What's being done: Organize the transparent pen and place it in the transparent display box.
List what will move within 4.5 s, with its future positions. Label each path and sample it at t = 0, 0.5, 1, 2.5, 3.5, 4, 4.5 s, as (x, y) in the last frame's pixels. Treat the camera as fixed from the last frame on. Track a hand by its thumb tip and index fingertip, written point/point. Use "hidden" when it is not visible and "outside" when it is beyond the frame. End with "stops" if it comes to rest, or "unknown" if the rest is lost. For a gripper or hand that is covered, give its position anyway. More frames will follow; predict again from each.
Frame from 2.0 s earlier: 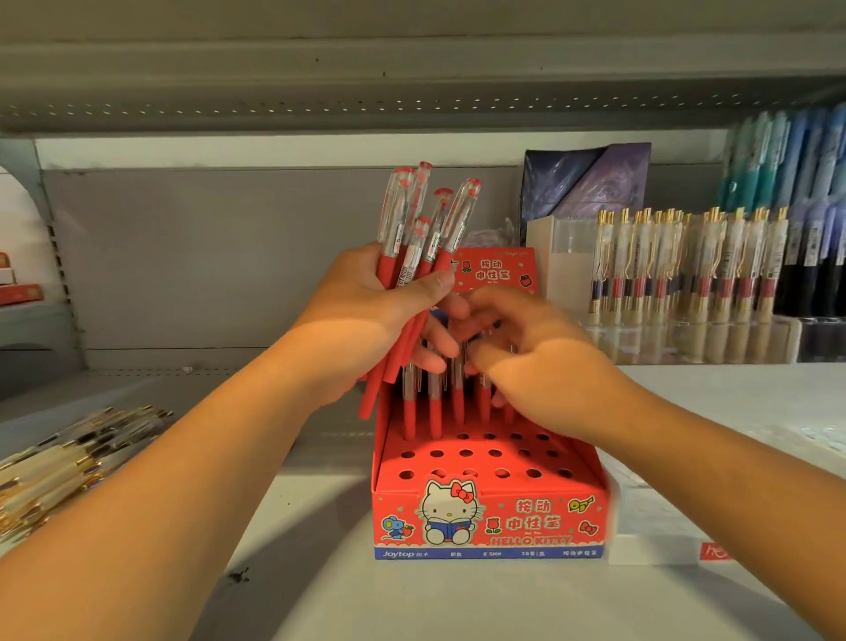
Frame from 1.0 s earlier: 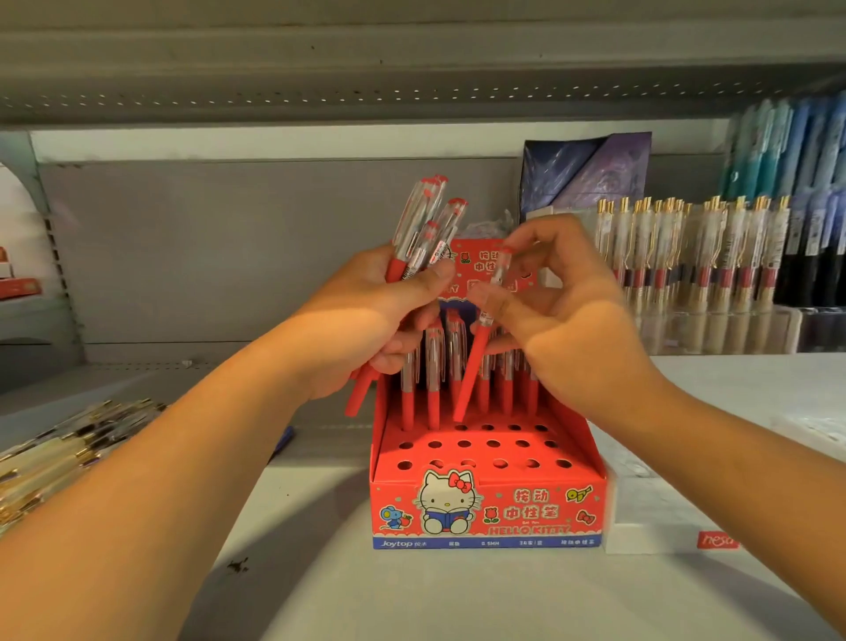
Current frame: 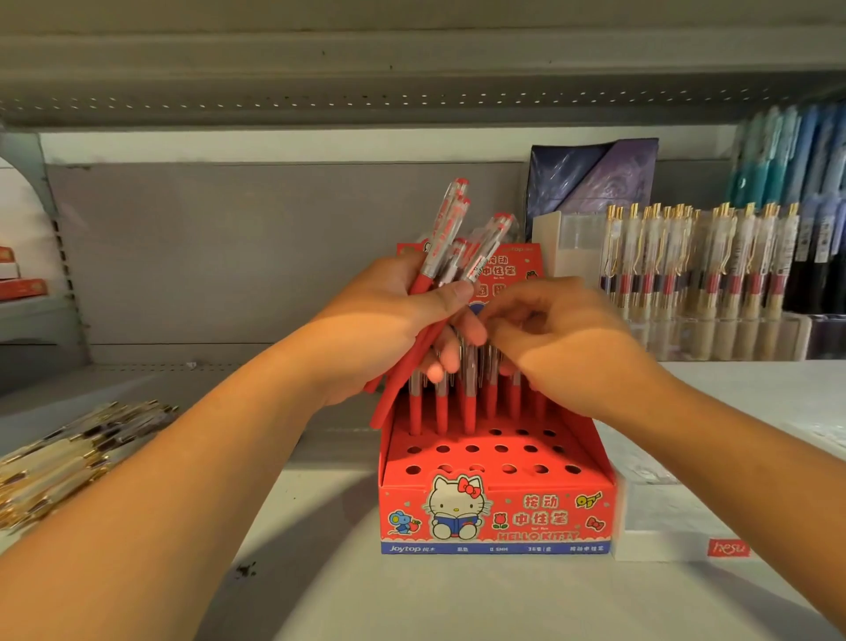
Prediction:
bunch of red pens: (426, 293) (425, 296) (420, 278) (427, 284) (446, 306) (454, 310) hidden
red pen with clear cap: (456, 293) (489, 314) (509, 337) (496, 382) stops
red pen with clear cap: hidden hidden hidden (481, 309) (523, 376) stops
red pen with clear cap: hidden hidden hidden hidden (467, 300) (477, 305) (497, 345)
left hand: (467, 288)/(471, 293) (471, 292)/(490, 308) (462, 264)/(473, 284) (462, 285)/(483, 301) (464, 309)/(481, 314) (475, 313)/(498, 313) (483, 327)/(507, 339)
right hand: (489, 318)/(472, 324) (517, 261)/(527, 227) (506, 287)/(515, 246) (526, 248)/(526, 240) (511, 311)/(517, 298) (524, 289)/(515, 284) (523, 271)/(515, 260)

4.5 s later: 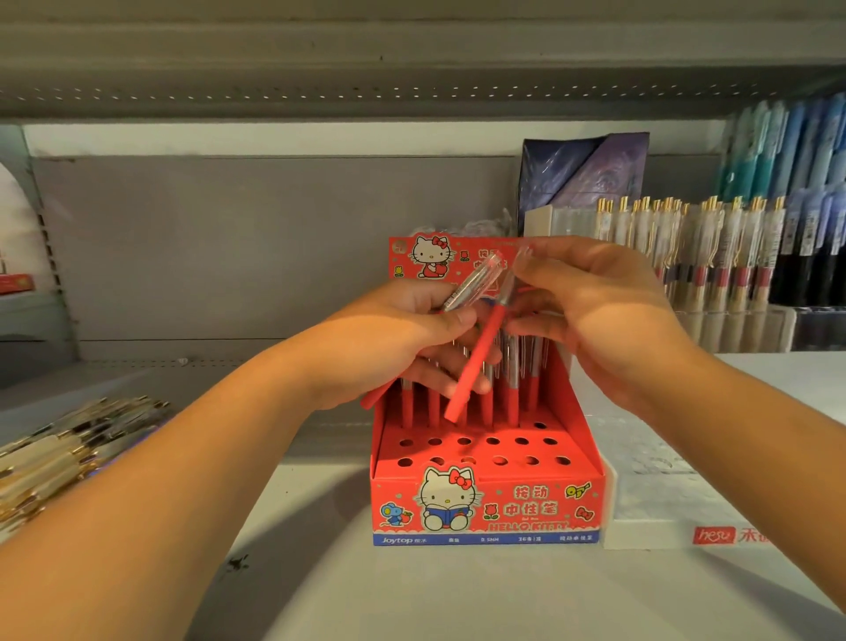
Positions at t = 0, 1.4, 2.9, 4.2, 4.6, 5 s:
red pen with clear cap: (486, 337) (535, 363) (540, 392) hidden hidden hidden
red pen with clear cap: (436, 328) (451, 334) (451, 351) (402, 381) hidden hidden
left hand: (474, 319)/(497, 331) (467, 297)/(482, 272) (383, 293)/(384, 279) (387, 390)/(404, 394) (265, 414)/(284, 387) (33, 417)/(67, 396)
right hand: (514, 263)/(506, 252) (528, 314)/(517, 293) (467, 288)/(486, 267) (415, 358)/(401, 329) (310, 350)/(302, 324) (80, 426)/(109, 400)

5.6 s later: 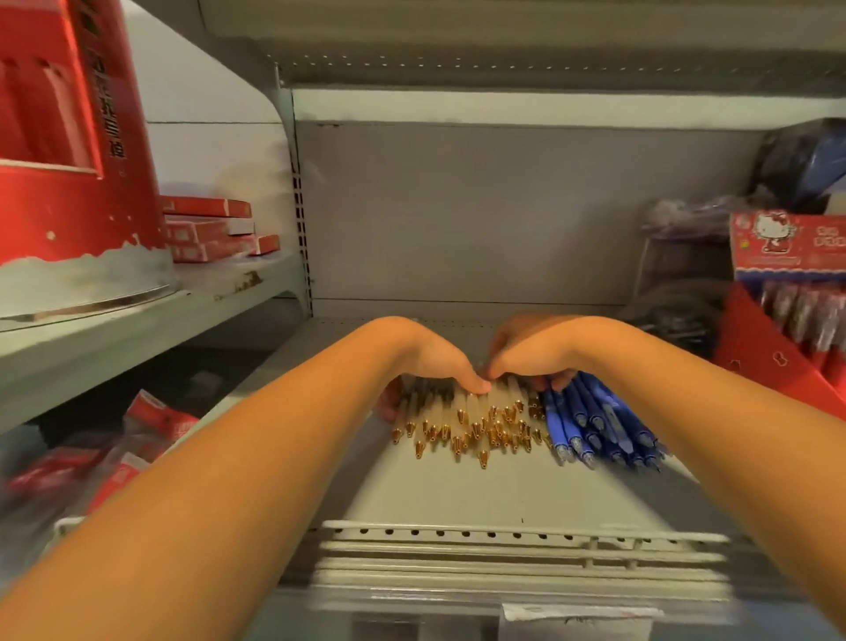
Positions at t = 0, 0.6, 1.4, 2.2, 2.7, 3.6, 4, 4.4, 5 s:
bunch of transparent gold-trimmed pens: (443, 412) (444, 413) (446, 408) (437, 412) (416, 391) (591, 299) outside outside outside
transparent gold-trimmed pen: hidden hidden hidden hidden (512, 378) (686, 293) outside outside outside
left hand: (490, 391)/(438, 383) (493, 395)/(454, 384) (484, 397)/(471, 403) (478, 407)/(465, 422) (451, 382)/(441, 387) (634, 273)/(610, 252) outside outside outside
right hand: (483, 376)/(500, 378) (478, 376)/(482, 369) (492, 373)/(493, 366) (501, 359)/(497, 358) (495, 347)/(490, 351) (690, 267)/(675, 238) outside outside outside

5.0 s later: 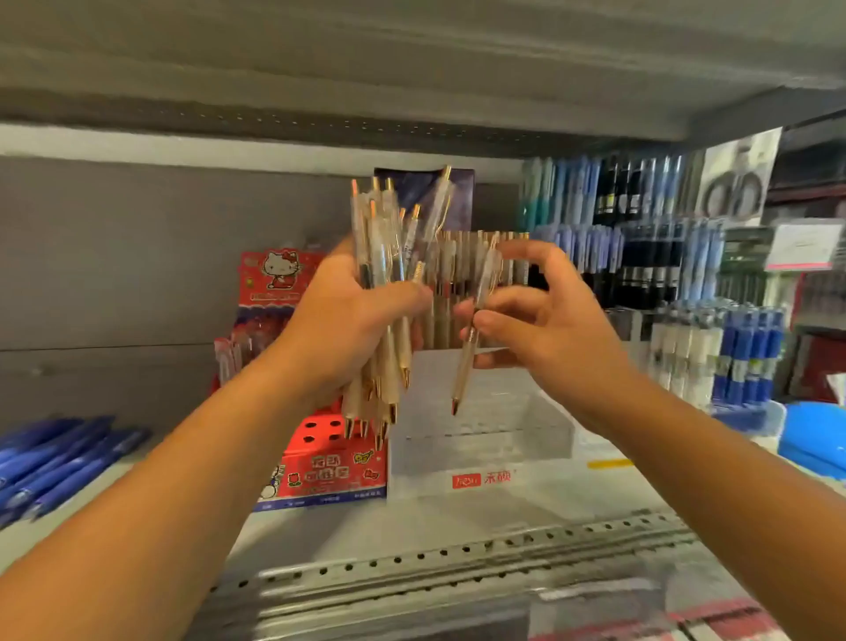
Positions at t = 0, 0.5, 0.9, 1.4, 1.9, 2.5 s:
bunch of transparent gold-trimmed pens: (383, 311) (356, 305) (346, 314) (352, 327) (360, 340) (364, 335)
transparent gold-trimmed pen: (476, 325) (403, 328) (400, 346) (401, 375) stops
transparent gold-trimmed pen: hidden (400, 255) (385, 262) (396, 281) (421, 305) (429, 339)
left hand: (428, 291)/(421, 267) (398, 292)/(388, 276) (387, 298)/(375, 272) (395, 315)/(389, 290) (408, 334)/(406, 307) (401, 322)/(397, 308)
right hand: (474, 314)/(494, 251) (400, 332)/(398, 275) (399, 354)/(400, 310) (415, 332)/(410, 324) (449, 281)/(458, 260) (434, 303)/(435, 280)

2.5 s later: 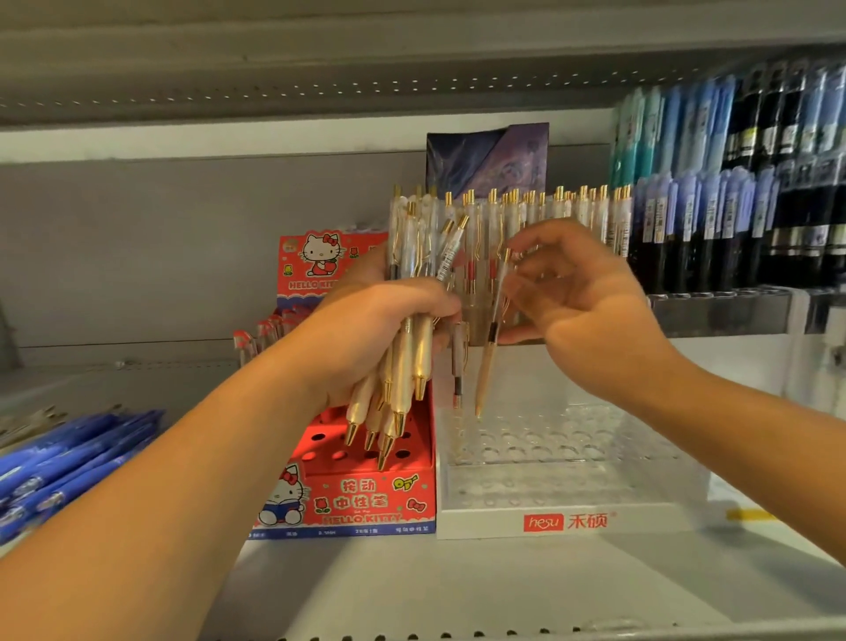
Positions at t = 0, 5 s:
transparent gold-trimmed pen: (493, 333) (479, 384)
right hand: (500, 285)/(501, 253) (587, 190)/(581, 190)

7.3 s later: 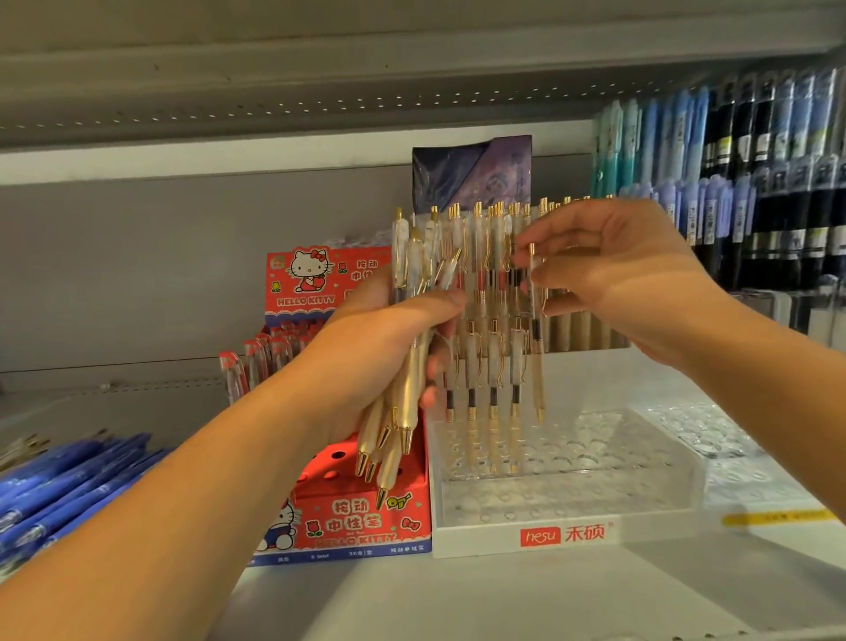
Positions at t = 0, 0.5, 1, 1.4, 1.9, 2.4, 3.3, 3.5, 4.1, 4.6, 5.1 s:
bunch of transparent gold-trimmed pens: (407, 357) (404, 359) (408, 362) (416, 369) (407, 362) (399, 357) (402, 360) (418, 363) (513, 360) (515, 351) (461, 346)
transparent gold-trimmed pen: (537, 330) (537, 349) (535, 389) stops
transparent gold-trimmed pen: hidden hidden hidden (448, 353) (456, 342) (527, 315) (557, 344) (557, 384) (565, 387) (572, 390) (572, 390)
transparent gold-trimmed pen: hidden hidden hidden hidden hidden hidden hidden hidden (570, 343) (594, 288) (579, 326)
left hand: (465, 298)/(453, 299) (463, 299)/(460, 293) (466, 302)/(465, 301) (483, 324)/(490, 314) (407, 262)/(384, 295) (459, 285)/(438, 279) (456, 288)/(457, 275) (478, 287)/(477, 272) (595, 304)/(584, 261) (570, 274)/(564, 242) (486, 268)/(488, 266)
right hand: (527, 281)/(512, 245) (525, 302)/(515, 276) (531, 342)/(510, 324) (486, 308)/(471, 282) (504, 293)/(494, 277) (541, 223)/(531, 209) (532, 294)/(542, 274) (545, 333)/(547, 322) (592, 261)/(562, 249) (595, 246)/(595, 240) (550, 299)/(568, 249)

